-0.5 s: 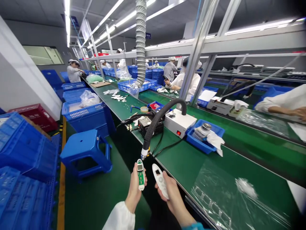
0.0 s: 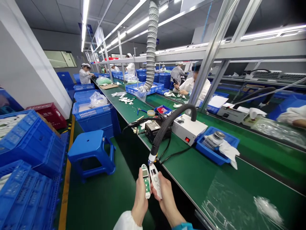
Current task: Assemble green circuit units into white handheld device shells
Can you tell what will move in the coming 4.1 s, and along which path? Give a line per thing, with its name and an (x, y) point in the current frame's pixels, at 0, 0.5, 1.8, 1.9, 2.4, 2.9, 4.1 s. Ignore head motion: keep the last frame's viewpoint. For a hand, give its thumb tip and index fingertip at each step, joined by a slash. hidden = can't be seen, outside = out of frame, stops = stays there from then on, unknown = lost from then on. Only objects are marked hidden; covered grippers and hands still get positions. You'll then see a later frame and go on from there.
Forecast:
white front shell with display window and buttons: (155, 181) (156, 182) (174, 216) (176, 216) outside outside outside
white device body with green circuit board: (146, 181) (145, 178) (167, 207) (170, 209) outside outside outside
left hand: (142, 167)/(149, 176) (143, 165)/(150, 175) (178, 207)/(175, 197) (186, 209)/(180, 197) outside outside outside
right hand: (156, 169)/(152, 181) (159, 171)/(153, 181) (182, 224)/(175, 205) (184, 225)/(177, 205) outside/(225, 228) outside unknown

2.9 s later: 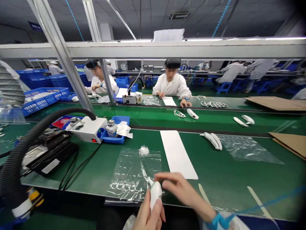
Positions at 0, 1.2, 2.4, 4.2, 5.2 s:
white front shell with display window and buttons: (157, 197) (174, 174) (165, 179) (160, 112) (160, 112)
white device body with green circuit board: (153, 197) (171, 175) (162, 179) (160, 112) (160, 112)
white device body with green circuit board: (211, 139) (211, 139) (211, 139) (196, 144) (168, 164)
left hand: (157, 197)/(155, 190) (164, 164)/(177, 179) (163, 170)/(168, 176) (172, 168)/(173, 168) (174, 161)/(172, 160)
right hand: (161, 180)/(155, 177) (178, 170)/(180, 178) (168, 165)/(166, 168) (200, 147)/(199, 152) (179, 162)/(178, 167)

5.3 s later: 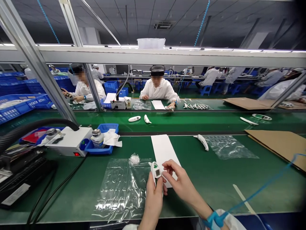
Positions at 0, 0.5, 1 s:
white device body with green circuit board: (157, 175) (137, 182) (124, 192)
left hand: (163, 173)/(163, 173) (151, 177)/(151, 180) (139, 181)/(141, 186)
right hand: (164, 171)/(163, 171) (154, 167)/(152, 171) (135, 158)/(137, 156)

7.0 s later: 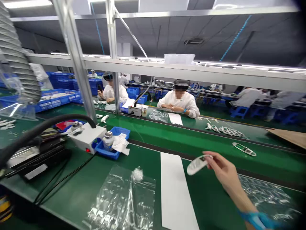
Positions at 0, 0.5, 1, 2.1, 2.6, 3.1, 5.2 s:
white front shell with display window and buttons: (198, 164) outside hidden outside outside outside outside
right hand: (205, 157)/(203, 154) (111, 228)/outside (110, 226)/outside outside unknown

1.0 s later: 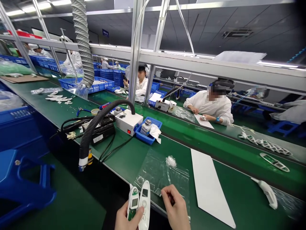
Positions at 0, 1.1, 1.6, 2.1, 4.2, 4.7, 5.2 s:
white device body with green circuit board: hidden hidden (83, 188) (67, 195) (124, 196) hidden hidden
white front shell with display window and buttons: hidden (145, 204) (110, 195) (82, 188) (128, 198) hidden hidden
right hand: (163, 189)/(163, 198) (144, 200)/(146, 197) unknown

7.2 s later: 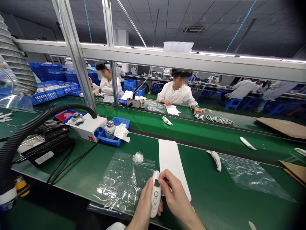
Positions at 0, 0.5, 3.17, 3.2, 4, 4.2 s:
white device body with green circuit board: (153, 194) (151, 190) (173, 118) stops
white front shell with display window and buttons: (155, 194) (154, 191) (173, 118) stops
white device body with green circuit board: (216, 159) (216, 159) (185, 168) (178, 171) (156, 181) (152, 181)
right hand: (161, 177)/(162, 186) (160, 177)/(159, 181) (191, 177)/(189, 179) (186, 182)/(183, 182) (162, 176)/(162, 182) (160, 181)/(157, 188)

